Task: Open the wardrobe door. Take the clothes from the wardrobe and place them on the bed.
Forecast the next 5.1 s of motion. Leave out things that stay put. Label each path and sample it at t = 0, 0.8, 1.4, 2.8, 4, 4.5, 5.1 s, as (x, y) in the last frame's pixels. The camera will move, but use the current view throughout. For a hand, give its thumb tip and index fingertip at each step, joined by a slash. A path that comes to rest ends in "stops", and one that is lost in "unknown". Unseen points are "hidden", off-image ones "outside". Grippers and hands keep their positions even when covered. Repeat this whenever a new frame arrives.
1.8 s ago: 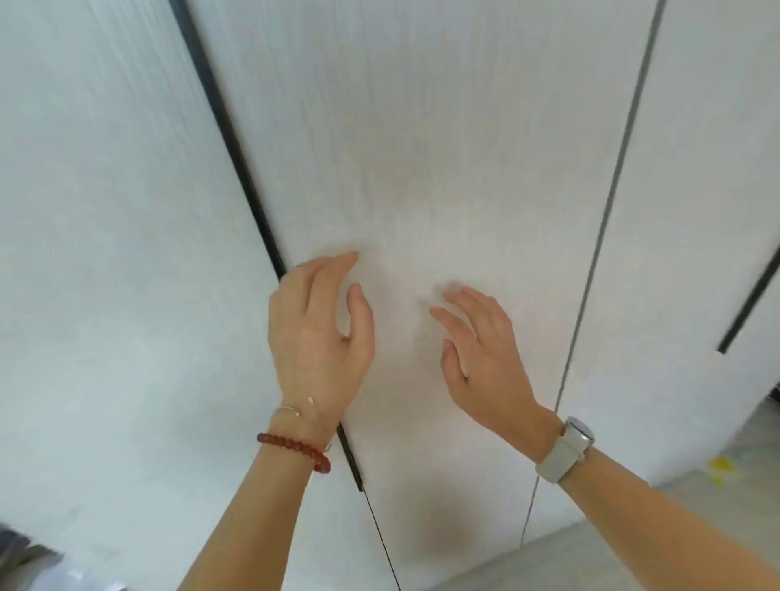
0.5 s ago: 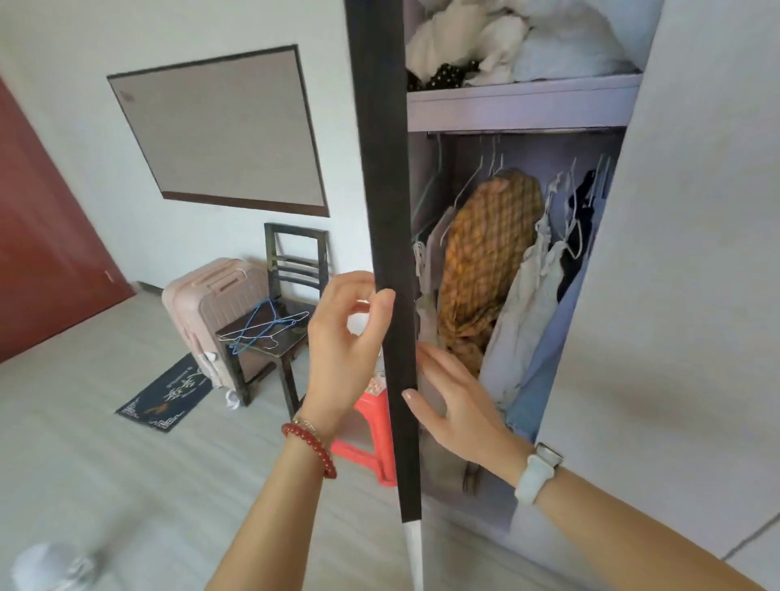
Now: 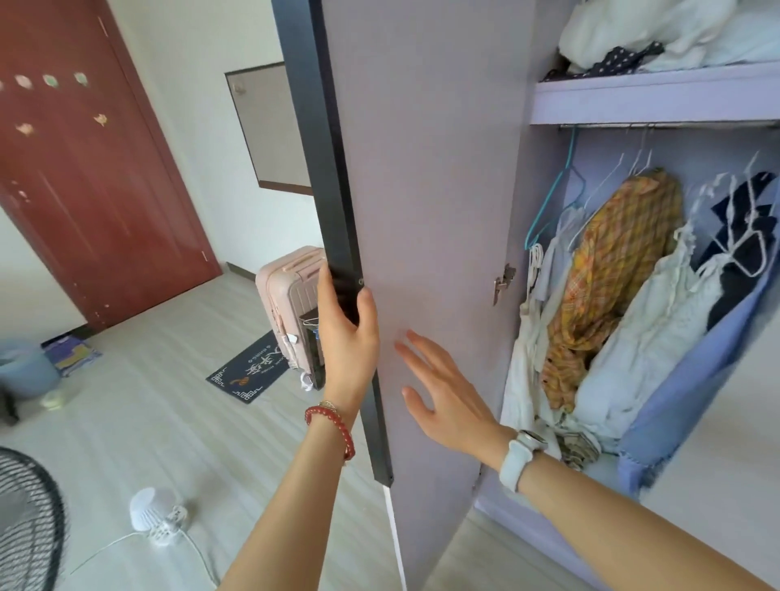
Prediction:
wardrobe door with black handle: (420, 256) (442, 217) (442, 217) hidden hidden hidden hidden
plain wardrobe door: (737, 469) (737, 469) outside outside stops
left hand: (363, 285)/(338, 265) (710, 302)/(699, 257) outside unknown
right hand: (401, 382)/(394, 336) outside outside unknown

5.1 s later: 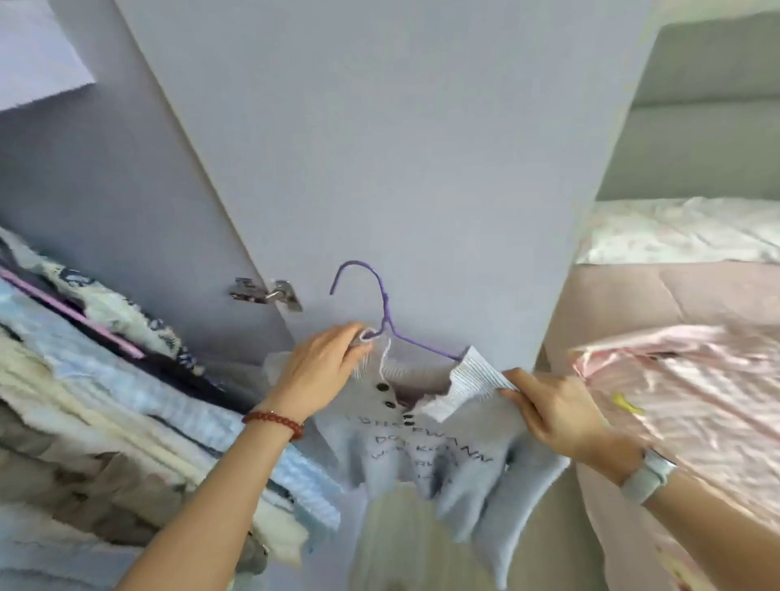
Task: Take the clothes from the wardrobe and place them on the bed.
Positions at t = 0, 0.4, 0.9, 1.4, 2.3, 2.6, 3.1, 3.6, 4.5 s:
grey lettered sweater on purple hanger: (420, 445) (642, 566) outside hidden outside stops
blue and cream crochet cardigan on hanger: (128, 319) (128, 319) (128, 319) (128, 319) (128, 319) (128, 319) (128, 319) (128, 319) (143, 314)
left hand: (367, 340)/(368, 328) (672, 497)/(646, 499) outside unknown
right hand: (503, 381)/(502, 379) outside unknown

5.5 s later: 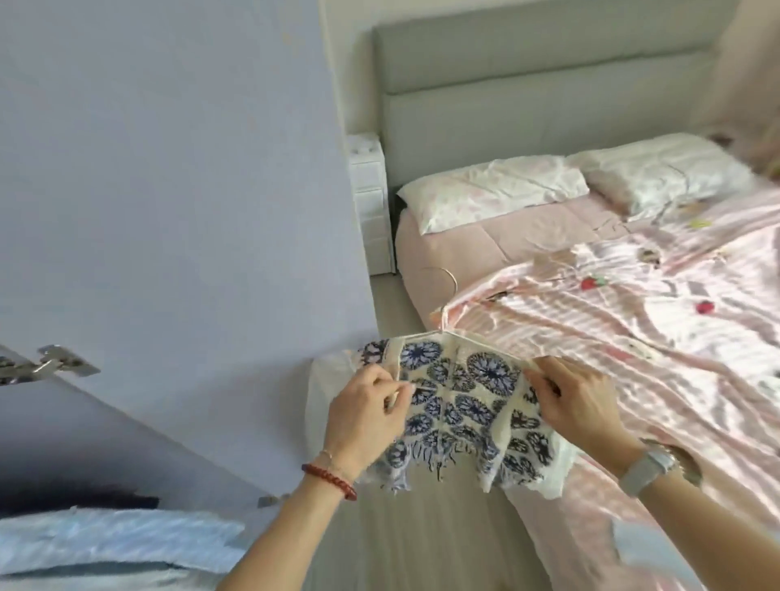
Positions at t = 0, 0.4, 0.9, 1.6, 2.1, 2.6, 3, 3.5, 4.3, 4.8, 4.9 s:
blue and cream crochet cardigan on hanger: (451, 408) (633, 447) (692, 483) outside (759, 462) stops
black garment on pink hanger: outside outside outside outside outside outside outside outside outside (80, 468) (162, 465)
left hand: (409, 386)/(407, 381) (569, 385)/(571, 382) (727, 376)/(712, 383) outside outside (579, 336)/(579, 322) (184, 481)/(170, 456) outside outside outside outside
right hand: (534, 356)/(536, 375) (754, 435)/(749, 464) outside outside outside (648, 354)/(638, 339) (300, 412)/(276, 388) outside outside (80, 389)/(101, 410) (154, 375)/(181, 392)

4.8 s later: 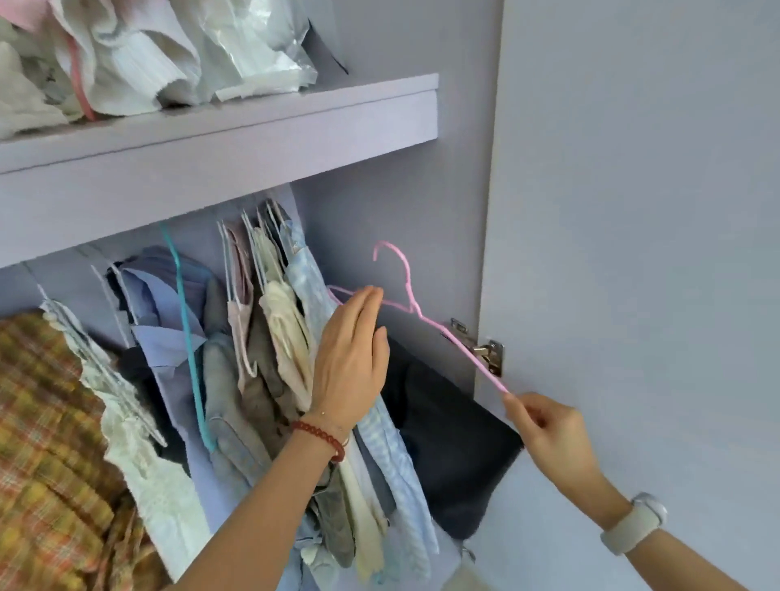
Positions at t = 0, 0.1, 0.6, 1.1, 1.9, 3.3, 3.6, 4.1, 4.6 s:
black garment on pink hanger: (445, 433) (482, 484) outside outside hidden outside stops
light blue checked shirt on hanger: (384, 445) (384, 445) (384, 445) (384, 445) (384, 445) (384, 445) (384, 445) (384, 445) (364, 358)
left hand: (379, 322)/(374, 288) (422, 347)/(416, 315) outside outside unknown
right hand: (502, 395)/(506, 425) (552, 430)/(562, 464) outside unknown

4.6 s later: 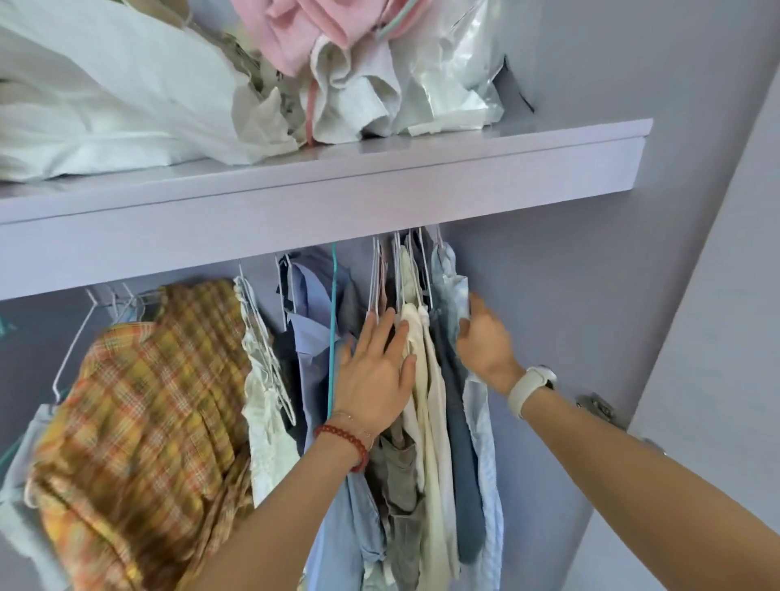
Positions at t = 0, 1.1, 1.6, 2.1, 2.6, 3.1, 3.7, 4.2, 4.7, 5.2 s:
light blue checked shirt on hanger: (475, 402) outside hidden hidden hidden hidden hidden hidden hidden hidden
left hand: (409, 351)/(402, 315) (668, 590)/outside unknown
right hand: (465, 321)/(466, 296) outside unknown

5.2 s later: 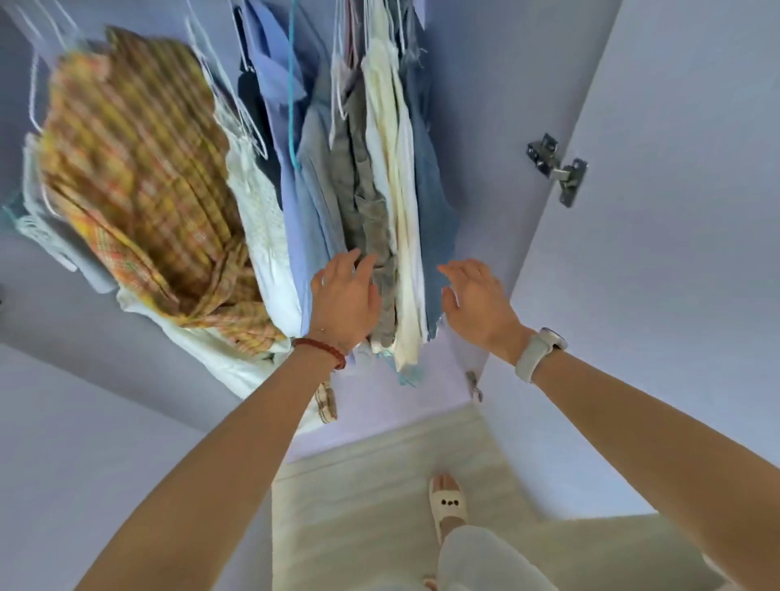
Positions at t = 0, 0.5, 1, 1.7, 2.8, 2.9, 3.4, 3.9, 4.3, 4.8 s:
frayed denim jacket on white hanger: (433, 207) (433, 207) (437, 198) (448, 168) outside outside outside hidden hidden outside
left hand: (371, 278)/(370, 246) (371, 112)/(377, 96) (406, 63)/(404, 27) (401, 79)/(400, 52) (691, 494)/(696, 493) outside outside unknown
right hand: (448, 286)/(442, 262) (408, 89)/(415, 73) (423, 75)/(426, 67) (470, 64)/(470, 87) outside outside outside unknown

